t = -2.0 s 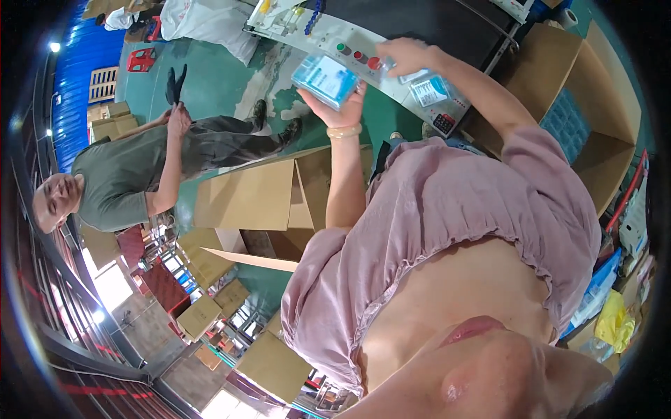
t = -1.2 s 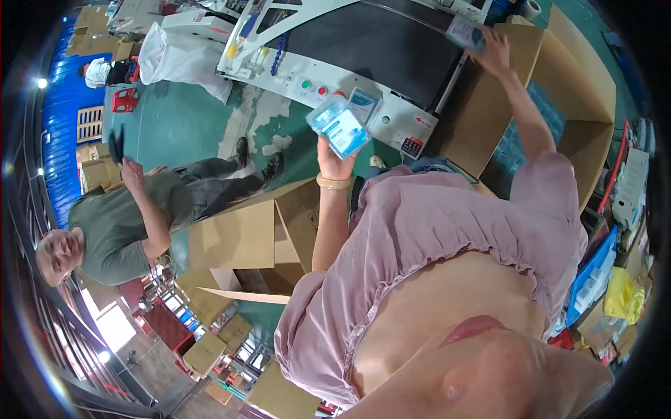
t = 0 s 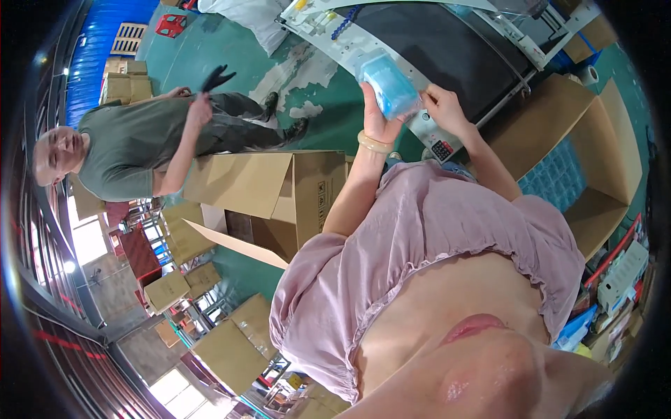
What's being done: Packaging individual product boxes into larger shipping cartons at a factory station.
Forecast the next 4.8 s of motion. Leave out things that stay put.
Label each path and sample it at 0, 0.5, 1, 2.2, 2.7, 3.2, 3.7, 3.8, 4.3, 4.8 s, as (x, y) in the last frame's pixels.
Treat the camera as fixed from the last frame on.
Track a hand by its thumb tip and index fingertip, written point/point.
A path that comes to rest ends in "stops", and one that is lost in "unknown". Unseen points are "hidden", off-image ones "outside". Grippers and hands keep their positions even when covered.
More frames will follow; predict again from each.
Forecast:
clear plastic box with blue contents: (389, 86) (424, 90) (490, 66) (462, 8) (462, 8) hidden hidden hidden hidden hidden
clear plastic box with blue contents: (431, 95) (431, 95) (431, 95) (397, 85) (386, 59) (400, 65) (404, 67) (399, 68) (394, 71) (363, 73)
left hand: (375, 87)/(387, 72) (423, 126)/(418, 100) (354, 87)/(355, 84) (395, 105)/(386, 99) (380, 87)/(395, 81) (386, 85)/(412, 89) (393, 87)/(414, 98) (393, 85)/(414, 96) (395, 75)/(415, 83) (384, 84)/(407, 92)
right hand: (424, 92)/(426, 93) (429, 95)/(429, 89) (491, 88)/(499, 84) (413, 101)/(415, 87) (428, 86)/(425, 79) (432, 78)/(430, 76) (423, 112)/(429, 108) (424, 105)/(429, 102) (421, 74)/(430, 82) (421, 85)/(426, 82)

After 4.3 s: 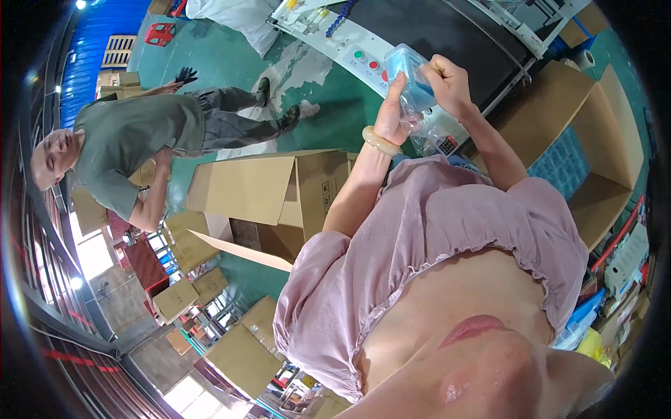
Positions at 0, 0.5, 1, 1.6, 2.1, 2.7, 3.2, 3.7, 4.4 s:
clear plastic box with blue contents: (409, 75) (400, 73) (417, 85) (408, 91) (410, 86) (421, 92) (420, 88) (422, 85) (410, 79)
crumpled clear plastic film: (421, 132) (413, 128) (439, 132) (427, 137) (428, 135) (429, 133) (415, 137) (416, 137) hidden
left hand: (397, 72)/(416, 79) (385, 82)/(409, 88) (431, 99)/(396, 74) (418, 100)/(394, 80) unknown
right hand: (423, 69)/(432, 77) (424, 81)/(428, 78) (436, 82)/(437, 79) (434, 83)/(431, 77) (433, 83)/(434, 82) (439, 73)/(439, 73) (461, 37)/(462, 34) (430, 92)/(425, 89) (429, 47)/(429, 46)

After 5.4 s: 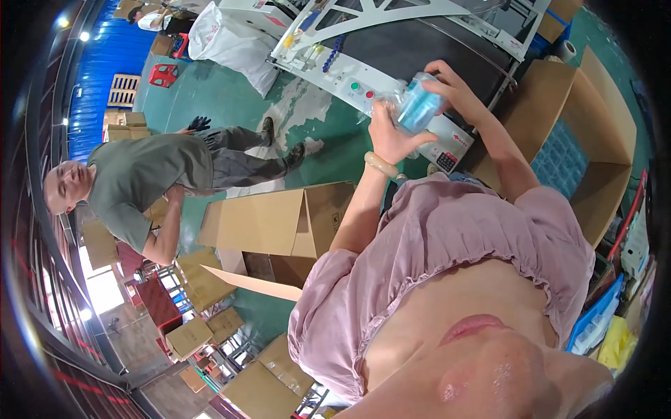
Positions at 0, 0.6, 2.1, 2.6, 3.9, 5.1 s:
clear plastic box with blue contents: (419, 105) (507, 44) outside outside hidden hidden
crumpled clear plastic film: (390, 107) (368, 154) (345, 81) hidden (201, 37) hidden
left hand: (415, 116)/(393, 108) (360, 127)/(351, 138) (326, 84)/(336, 72) (303, 55)/(320, 45) (196, 42)/(203, 42) (337, 64)/(326, 52)
right hand: (428, 90)/(424, 77) (508, 51)/(520, 41) (355, 38)/(350, 48) (305, 65)/(305, 51) (282, 47)/(282, 39) (383, 125)/(384, 120)

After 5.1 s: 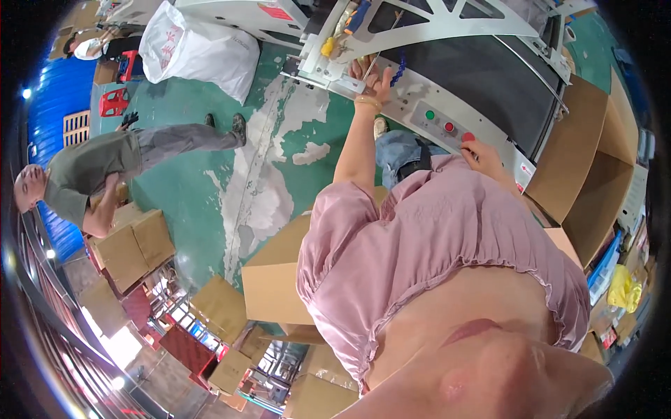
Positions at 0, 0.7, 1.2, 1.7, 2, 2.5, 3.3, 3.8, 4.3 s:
yellow utility knife: (356, 75) (359, 124) (447, 104) stops
left hand: (389, 73)/(370, 55) (365, 131)/(360, 123) (434, 110)/(448, 100) (525, 183)/(530, 176) (557, 237)/(562, 231) (505, 174)/(497, 173) (483, 166)/(473, 165) (532, 173)/(522, 166) (591, 195)/(592, 180)
right hand: (464, 152)/(463, 146) (454, 149)/(454, 144) (500, 174)/(501, 169) (550, 238)/(555, 228) (548, 230)/(551, 227) (550, 162)/(549, 159) (543, 153)/(545, 147) (554, 155)/(560, 148) (625, 196)/(637, 187)

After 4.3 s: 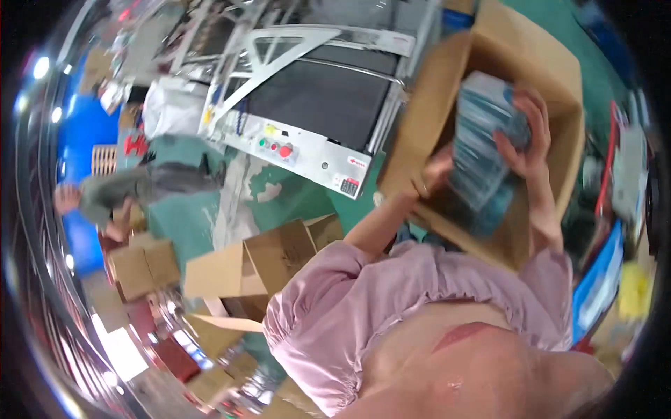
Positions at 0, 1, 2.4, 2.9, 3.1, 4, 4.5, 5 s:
clear plastic box with blue label: (491, 96) (378, 50) hidden hidden hidden hidden hidden hidden
clear plastic box with blue label: (488, 124) (283, 187) (398, 57) (324, 61) (324, 61) hidden hidden hidden
clear plastic box with blue label: (482, 147) hidden (247, 214) (245, 234) (294, 237) (328, 176) (399, 55) (398, 62)
clear plastic box with blue label: (477, 169) hidden (295, 206) hidden hidden (341, 206) (317, 191) (320, 195)
clear plastic box with blue label: (472, 190) hidden (314, 205) hidden hidden hidden (342, 186) (342, 193)
left hand: (455, 162)/(471, 147) (319, 214)/(306, 197) (304, 223)/(280, 209) (338, 192)/(302, 172) (354, 196)/(319, 173) (364, 194)/(337, 173) (338, 209)/(307, 192) (331, 211)/(305, 196)
right hand: (501, 130)/(516, 97) (381, 56)/(387, 34) (407, 67)/(421, 47) (351, 184)/(318, 140) (363, 191)/(340, 140) (381, 156)/(379, 112) (410, 66)/(429, 43) (412, 71)/(426, 51)

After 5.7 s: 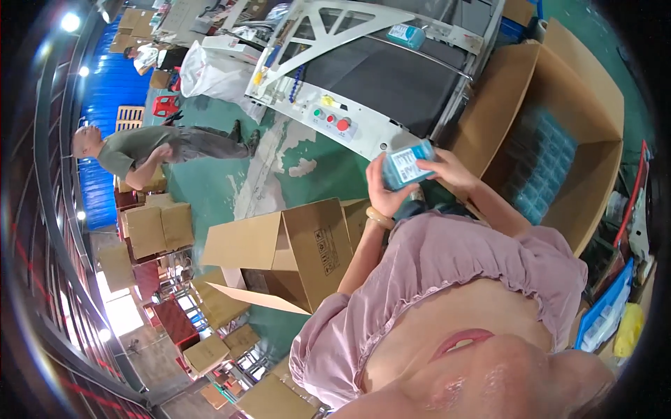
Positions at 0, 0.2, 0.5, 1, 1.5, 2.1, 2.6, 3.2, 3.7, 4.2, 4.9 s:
clear plastic box with blue label: (408, 164) (412, 164) (446, 101) (486, 57) (326, 32) (326, 32) (326, 32) (326, 32) hidden hidden hidden
clear plastic box with blue label: (388, 172) (387, 171) (386, 168) (373, 178) (376, 174) (422, 162) (425, 144) (477, 62) (446, 52) (371, 42) hidden
left hand: (411, 183)/(380, 154) (418, 180)/(389, 151) (398, 184)/(366, 161) (385, 191)/(348, 174) (388, 187)/(352, 168) (421, 182)/(389, 155) (384, 186)/(361, 174) (378, 192)/(366, 180) (469, 193)/(465, 176) (496, 141)/(496, 146) (535, 151)/(534, 144)
right hand: (419, 161)/(414, 157) (430, 155)/(425, 145) (456, 92)/(454, 86) (487, 49)/(496, 60) (450, 75)/(451, 67) (434, 163)/(424, 155) (432, 145)/(428, 145) (482, 57)/(486, 66) (469, 63)/(478, 65) (523, 106)/(529, 101) (561, 112)/(573, 101)

